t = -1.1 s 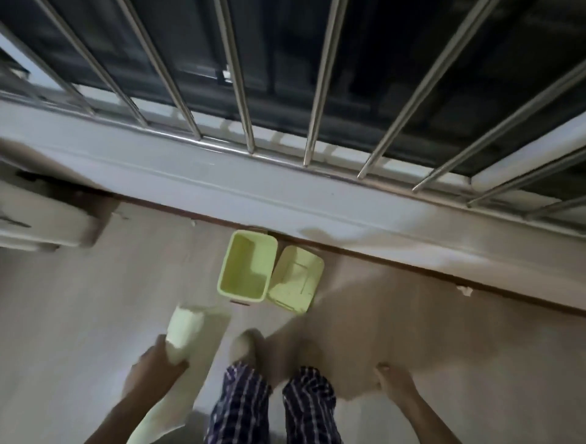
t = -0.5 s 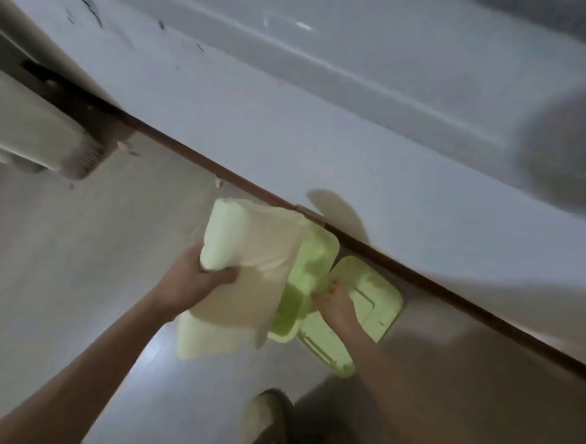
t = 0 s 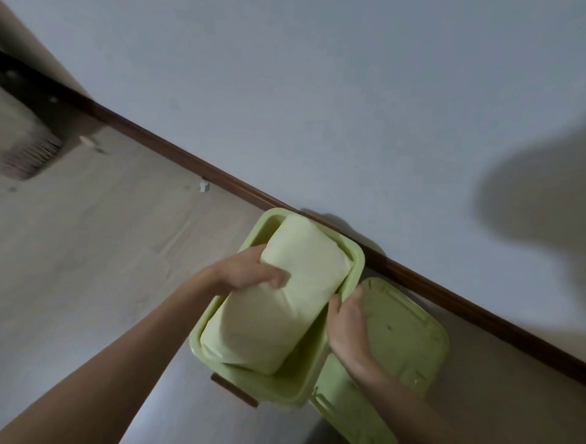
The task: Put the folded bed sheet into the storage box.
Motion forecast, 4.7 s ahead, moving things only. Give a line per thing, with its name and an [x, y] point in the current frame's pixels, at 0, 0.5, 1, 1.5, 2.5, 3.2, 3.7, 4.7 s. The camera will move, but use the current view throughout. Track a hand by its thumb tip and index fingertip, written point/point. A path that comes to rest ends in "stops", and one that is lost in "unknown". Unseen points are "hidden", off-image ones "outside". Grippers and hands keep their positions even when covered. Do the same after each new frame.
folded pale yellow bed sheet: [277, 295] [284, 300] [283, 299] [289, 305] [289, 305] hidden hidden hidden
green storage box lid with handle: [386, 357] [386, 357] [386, 357] [376, 361] [440, 367] [285, 321] [277, 309] [278, 304]
left hand: [282, 284]/[291, 273] [285, 285]/[283, 288] [298, 298]/[296, 265] [368, 403]/[380, 398] outside/[380, 407] [234, 412]/[236, 390] [263, 405]/[260, 376] [234, 368]/[235, 359]
right hand: [334, 293]/[341, 286] [334, 294]/[348, 281] [333, 293]/[345, 281] [428, 330]/[429, 324] [518, 327]/[511, 321] [330, 225]/[322, 221] [312, 240]/[307, 219] [310, 242]/[322, 227]

